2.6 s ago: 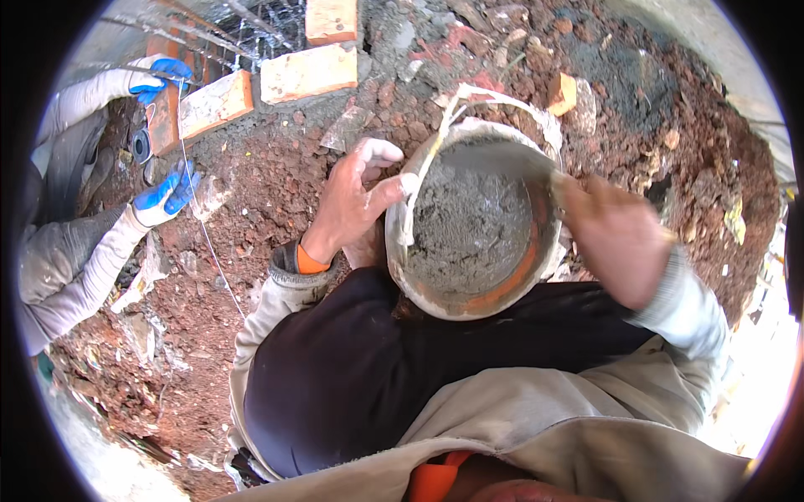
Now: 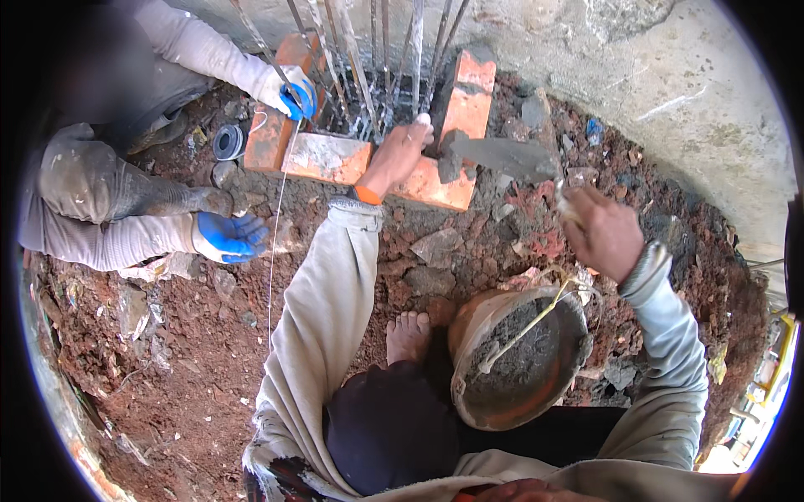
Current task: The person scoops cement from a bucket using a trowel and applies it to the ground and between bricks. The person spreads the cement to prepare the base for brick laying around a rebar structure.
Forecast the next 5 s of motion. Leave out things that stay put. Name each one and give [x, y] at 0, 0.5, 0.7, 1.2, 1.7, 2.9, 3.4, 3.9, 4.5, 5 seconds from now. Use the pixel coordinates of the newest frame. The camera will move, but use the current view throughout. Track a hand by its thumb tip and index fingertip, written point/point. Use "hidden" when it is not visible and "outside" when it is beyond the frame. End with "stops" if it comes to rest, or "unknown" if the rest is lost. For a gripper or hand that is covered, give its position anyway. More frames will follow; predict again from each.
trowel with wooden handle: [534, 163] [526, 143] [521, 145] [512, 158] [515, 145] [515, 187] [455, 174] [469, 190] [397, 208] [399, 203]
left hand: [421, 121]/[426, 129] [429, 119]/[434, 134] [428, 125]/[434, 140] [435, 170]/[431, 154] [450, 184]/[439, 173] [450, 183]/[433, 158] [400, 168]/[385, 156] [353, 168]/[344, 146] [359, 169]/[352, 145] [340, 190]/[346, 169]
right hand: [572, 216]/[569, 194] [553, 189]/[552, 168] [553, 196]/[554, 178] [539, 202]/[543, 189] [538, 192]/[547, 175] [542, 218]/[544, 213] [491, 203]/[490, 192] [505, 214]/[498, 216] [422, 212]/[411, 230] [447, 210]/[429, 233]

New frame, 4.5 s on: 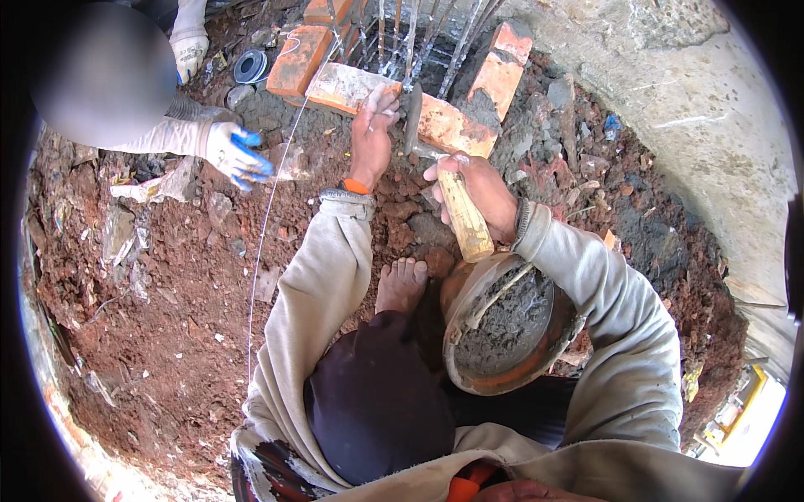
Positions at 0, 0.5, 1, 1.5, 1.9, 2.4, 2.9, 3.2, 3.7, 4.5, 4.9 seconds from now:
cement bucket with yellow handle: [511, 324] [511, 324] [516, 318] [521, 318] [531, 293] stops
trowel with wooden handle: [420, 148] [429, 137] [568, 313] [525, 340] [561, 353] [476, 108] [397, 135] [399, 145] [394, 148] [420, 160] [384, 144]
left hand: [383, 109]/[379, 86] [362, 123]/[370, 107] [491, 308]/[510, 252] [512, 277]/[525, 251] [467, 210]/[483, 197] [354, 109]/[377, 96] [367, 78]/[374, 77] [387, 89]/[387, 78] [386, 92]/[395, 78] [396, 107]/[399, 87] [300, 90]/[330, 66]
right hand: [445, 155]/[429, 173] [477, 151]/[454, 172] [584, 358]/[587, 334] [555, 379]/[553, 364] [599, 378]/[592, 365] [525, 155]/[524, 131] [420, 155]/[405, 172] [419, 156]/[400, 174] [412, 160]/[397, 182] [407, 189]/[425, 196] [387, 187]/[391, 190]

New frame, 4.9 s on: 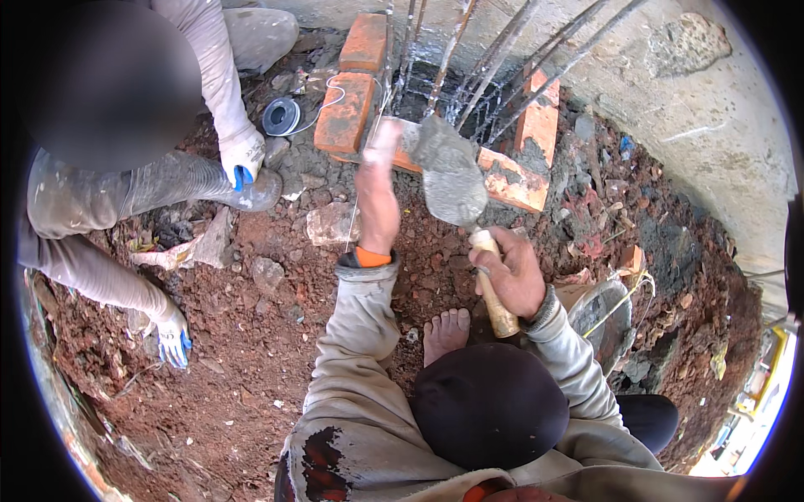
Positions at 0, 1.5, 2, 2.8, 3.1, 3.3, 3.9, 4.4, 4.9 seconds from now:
trowel with wooden handle: [464, 210] [361, 177] [358, 169] [433, 162] [410, 160] [416, 143] [443, 181] [587, 181] [543, 220]
left hand: [370, 156]/[389, 125] [308, 158]/[330, 145] [299, 149]/[316, 137] [341, 120]/[344, 115] [332, 137]/[332, 125] [340, 143]/[331, 130] [336, 209]/[324, 179] [441, 231]/[443, 218] [438, 194]/[440, 187]
right hand: [475, 252]/[475, 253] [398, 190]/[367, 201] [404, 181]/[369, 194] [434, 205]/[440, 204] [417, 190]/[434, 185] [414, 176]/[428, 169] [469, 220]/[453, 215] [591, 260]/[585, 237] [558, 248]/[540, 248]

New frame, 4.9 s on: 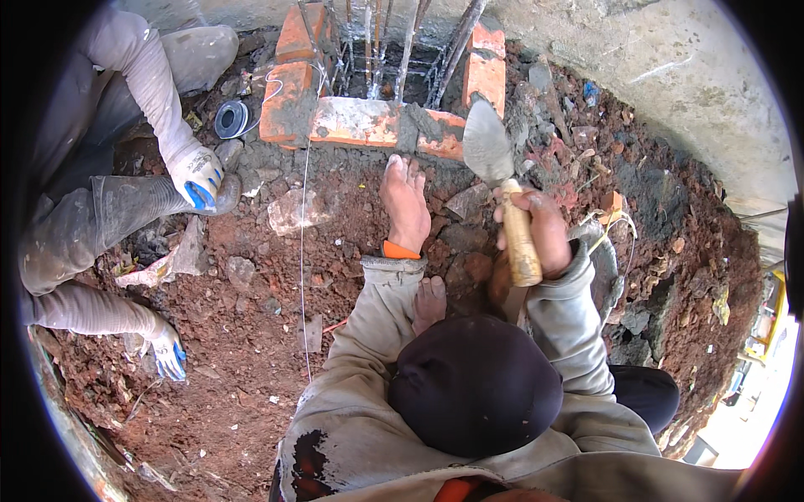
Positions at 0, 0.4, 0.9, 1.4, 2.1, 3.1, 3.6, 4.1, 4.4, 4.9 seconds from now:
cement bucket with yellow handle: [572, 279] [572, 279] [572, 279] [572, 279] [572, 279] [603, 274] [588, 286] [575, 296] [568, 301] [576, 304]
trowel with wooden handle: [499, 169] [427, 174] [485, 173] [488, 122] [597, 177] [585, 286] [557, 338] [541, 318] [587, 321] [534, 343]
left hand: [391, 162]/[397, 156] [365, 132]/[375, 128] [342, 160]/[351, 142] [350, 214]/[357, 199] [416, 217]/[409, 205] [570, 265]/[555, 245] [558, 273]/[530, 278] [515, 281]/[493, 294] [509, 278]/[486, 283] [517, 288]/[496, 293]
right hand: [519, 196]/[501, 199] [441, 204]/[433, 211] [498, 223]/[508, 209] [530, 182]/[522, 154] [627, 232]/[622, 197] [598, 323]/[603, 304] [567, 362]/[557, 357] [553, 356]/[551, 350] [598, 356]/[602, 333] [541, 376]/[539, 361]

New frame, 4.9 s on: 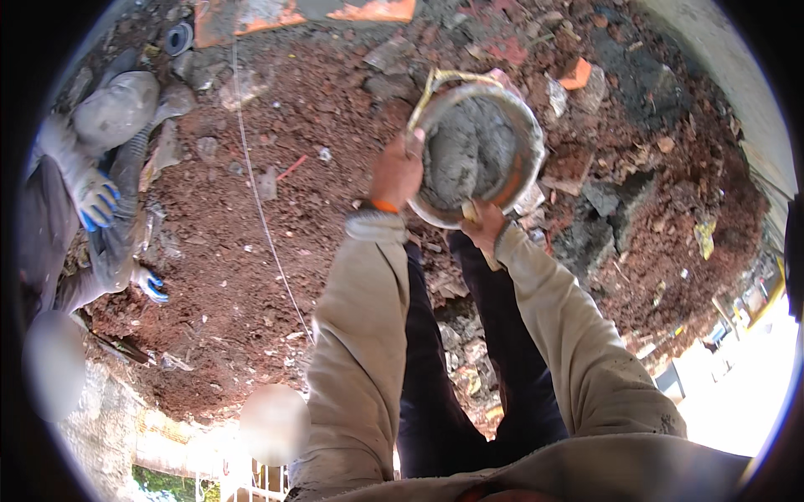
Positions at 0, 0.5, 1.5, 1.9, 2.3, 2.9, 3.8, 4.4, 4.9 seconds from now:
cement bucket with yellow handle: [475, 153] [451, 161] [356, 219] [335, 227] [329, 233] [324, 248] [339, 255] [336, 258] [329, 251]
trowel with wooden handle: [462, 191] [455, 199] [412, 219] [343, 218] [353, 237] [369, 240] [324, 199] [354, 223] [288, 209]
left hand: [418, 133]/[408, 137] [401, 196]/[391, 191] [359, 275]/[336, 259] [352, 274]/[339, 268] [338, 283]/[337, 280] [321, 302]/[329, 289] [352, 293]/[366, 272] [338, 301]/[340, 290] [320, 293]/[322, 284]
right hand: [465, 225]/[468, 210] [475, 232]/[466, 226] [452, 233]/[441, 208] [387, 212]/[363, 201] [396, 238]/[381, 224] [398, 243]/[392, 234] [328, 182]/[320, 177] [362, 212]/[351, 208] [306, 183]/[295, 175]

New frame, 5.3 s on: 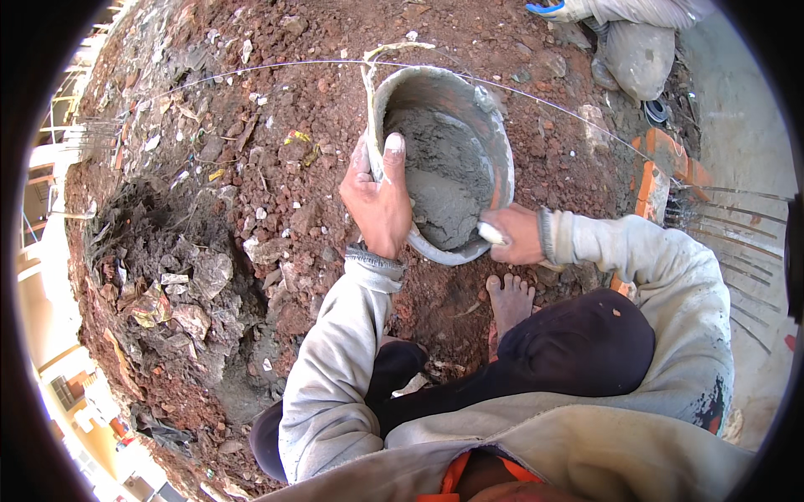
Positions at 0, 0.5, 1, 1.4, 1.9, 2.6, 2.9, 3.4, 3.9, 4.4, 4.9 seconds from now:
cement bucket with yellow handle: [440, 164] [385, 165] [370, 166] [366, 166] [374, 166] [383, 163] [404, 161] [451, 170] stops
trowel with wooden handle: [462, 221] [494, 218] [629, 180] [597, 242] [605, 211] [586, 198] [574, 199] [517, 131] [450, 221] [513, 154] [454, 234]
left hand: [395, 134]/[386, 130] [299, 171]/[304, 161] [283, 172]/[291, 166] [280, 172]/[295, 162] [288, 168]/[307, 158] [295, 164]/[314, 153] [323, 159]/[333, 151] [401, 168]/[395, 134] [388, 165]/[381, 133] [398, 156]/[385, 133] [397, 169]/[390, 148]
right hand: [496, 248]/[492, 229] [540, 262]/[541, 245] [650, 220]/[651, 201] [600, 269]/[609, 261] [602, 221]/[595, 229] [584, 214]/[580, 223] [589, 239]/[589, 232] [530, 194]/[532, 177] [469, 253]/[468, 238] [535, 214]/[531, 194] [473, 263]/[481, 251]

